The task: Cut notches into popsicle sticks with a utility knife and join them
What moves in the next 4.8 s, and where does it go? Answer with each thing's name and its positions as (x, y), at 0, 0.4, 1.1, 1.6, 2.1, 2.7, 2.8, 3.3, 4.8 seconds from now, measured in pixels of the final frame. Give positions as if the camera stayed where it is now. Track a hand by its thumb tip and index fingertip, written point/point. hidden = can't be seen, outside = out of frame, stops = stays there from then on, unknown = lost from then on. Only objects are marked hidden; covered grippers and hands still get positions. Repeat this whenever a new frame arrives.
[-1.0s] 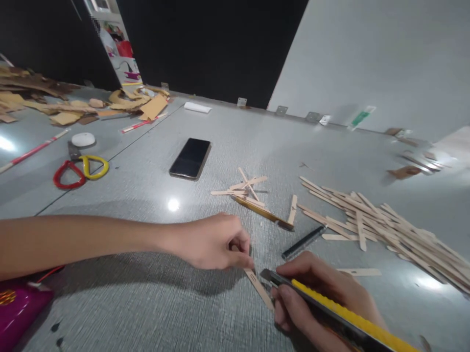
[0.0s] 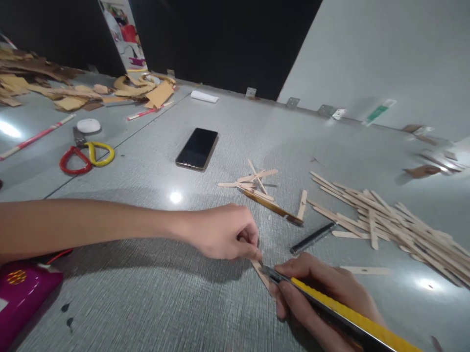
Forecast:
marked wooden popsicle stick: (261, 275) (262, 275) (262, 274) (262, 274) (266, 282) (266, 277) (265, 278) (271, 260) (265, 270)
large yellow and black utility knife: (342, 317) (348, 319) (350, 335) (355, 341) (371, 335) (359, 339) (336, 347) outside (408, 326)
left hand: (268, 266)/(244, 265) (267, 265)/(243, 264) (273, 266)/(243, 263) (265, 260)/(243, 260) (267, 266)/(245, 266) (266, 265)/(245, 267) (264, 266)/(244, 268) (264, 254)/(247, 264) (259, 276)/(248, 290)
right hand: (278, 277)/(279, 295) (275, 277)/(278, 296) (271, 275)/(269, 287) (273, 281)/(280, 304) (279, 273)/(284, 302) (279, 288)/(277, 298) (278, 300)/(271, 301) (298, 267)/(286, 272) (275, 262)/(287, 290)

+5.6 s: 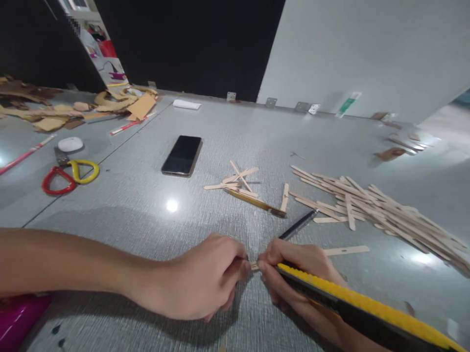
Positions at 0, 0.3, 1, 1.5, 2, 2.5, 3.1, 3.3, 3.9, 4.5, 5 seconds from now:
marked wooden popsicle stick: (253, 266) (248, 267) (245, 259) (246, 259) (244, 263) stops
large yellow and black utility knife: (356, 307) (361, 295) (344, 299) (337, 296) (334, 294) (334, 296) (332, 249) (347, 281) (345, 288) (317, 236) (301, 225)
left hand: (248, 271)/(233, 291) (252, 279)/(231, 279) (246, 288)/(267, 250) (243, 281)/(265, 254) (247, 299)/(265, 253) (242, 296)/(265, 257) (243, 300)/(263, 256) (244, 305)/(267, 252) (246, 303)/(264, 253) (243, 304)/(263, 253) (244, 306)/(261, 257)
right hand: (257, 260)/(279, 288) (261, 264)/(269, 273) (271, 263)/(267, 272) (273, 262)/(269, 271) (269, 262)/(266, 273) (264, 259)/(266, 272) (265, 245)/(269, 258) (268, 260)/(268, 253) (258, 255)/(274, 273) (290, 248)/(259, 257) (288, 234)/(256, 258)

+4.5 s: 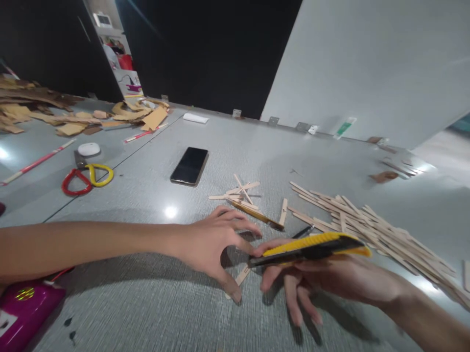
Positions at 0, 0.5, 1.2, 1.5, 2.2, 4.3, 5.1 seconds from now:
marked wooden popsicle stick: (244, 274) (244, 274) (245, 253) (236, 256) (247, 278) stops
large yellow and black utility knife: (310, 249) (296, 238) (330, 278) (292, 224) (303, 285) (271, 271) (268, 275)
left hand: (240, 311)/(260, 263) (241, 313)/(258, 267) (265, 276)/(269, 261) (259, 239)/(254, 242) (242, 315)/(270, 256) (247, 309)/(265, 272) (245, 316)/(265, 269)
right hand: (285, 258)/(257, 266) (284, 246)/(254, 267) (271, 271)/(258, 254) (299, 252)/(299, 194) (303, 295)/(282, 274) (285, 270)/(261, 270) (288, 275)/(271, 277)

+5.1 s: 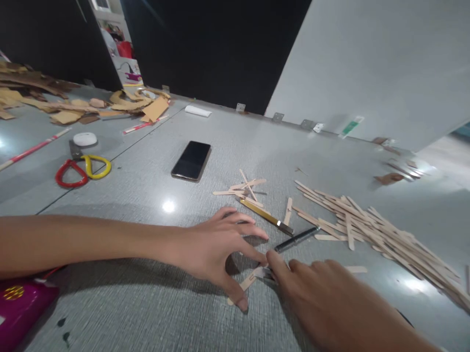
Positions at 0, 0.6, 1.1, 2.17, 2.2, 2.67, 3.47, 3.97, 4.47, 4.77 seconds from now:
marked wooden popsicle stick: (249, 281) (248, 280) (250, 280) (255, 270) (255, 270) (257, 269) (252, 277) (249, 294) stops
large yellow and black utility knife: (272, 277) (273, 278) (269, 285) (321, 279) (324, 283) (404, 269) (359, 313) (340, 321) (331, 324) (341, 329)
left hand: (249, 319)/(269, 270) (249, 319)/(273, 270) (251, 320)/(269, 275) (250, 303)/(244, 287) (250, 303)/(243, 287) (261, 302)/(240, 274) (253, 310)/(269, 269) (246, 326)/(268, 286) (243, 332)/(270, 285) (242, 329)/(270, 287)
right hand: (293, 277)/(274, 278) (285, 273)/(275, 277) (285, 283)/(275, 295) (305, 269)/(293, 254) (309, 265)/(297, 253) (326, 239)/(318, 260) (276, 270)/(279, 292) (275, 279)/(276, 301) (271, 286)/(270, 303) (265, 278)/(277, 312)

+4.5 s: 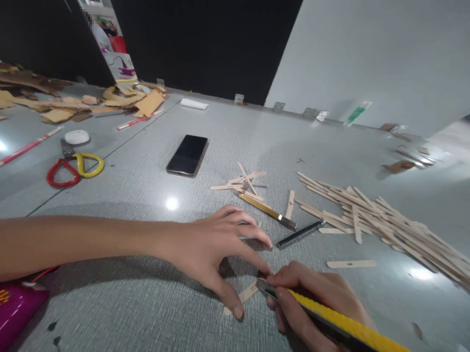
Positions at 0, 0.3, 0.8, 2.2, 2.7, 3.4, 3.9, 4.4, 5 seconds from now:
marked wooden popsicle stick: (248, 293) (249, 292) (248, 291) (250, 275) (261, 238) (263, 249) stops
large yellow and black utility knife: (338, 325) (350, 331) (369, 321) (356, 316) (338, 323) (316, 331) (350, 327) (349, 268) (349, 265)
left hand: (242, 333)/(272, 282) (242, 329)/(272, 284) (242, 327)/(272, 282) (251, 330)/(269, 261) (266, 252)/(269, 246) (261, 265)/(276, 259) (253, 273)/(271, 274) (248, 270)/(273, 275) (249, 273)/(267, 267)
right hand: (272, 284)/(272, 302) (266, 276)/(279, 312) (270, 268)/(277, 297) (296, 278)/(300, 281) unknown

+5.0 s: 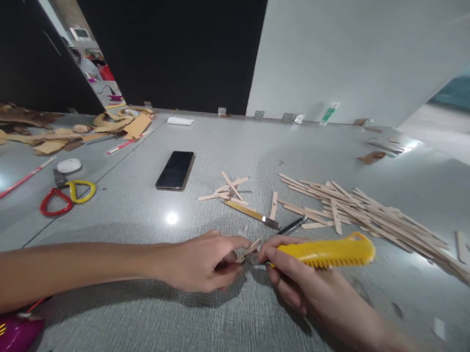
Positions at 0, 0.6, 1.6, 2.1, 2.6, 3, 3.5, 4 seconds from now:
marked wooden popsicle stick: (249, 252) (249, 251) (248, 253) (249, 251) (250, 251) (245, 244) stops
large yellow and black utility knife: (319, 253) (325, 265) (307, 312) (336, 306) (347, 297) (359, 283) (327, 292) hidden
left hand: (238, 275)/(254, 267) (234, 276)/(251, 270) (239, 277)/(258, 265) (244, 269)/(262, 260) (247, 266)/(266, 255) (247, 255)/(250, 253) (249, 257)/(250, 243) (251, 252)/(237, 245)
right hand: (266, 246)/(264, 267) (263, 251)/(259, 267) (249, 286)/(256, 304) (267, 275)/(264, 265) (271, 261)/(265, 271) (285, 244)/(279, 269) (275, 254)/(273, 238) unknown

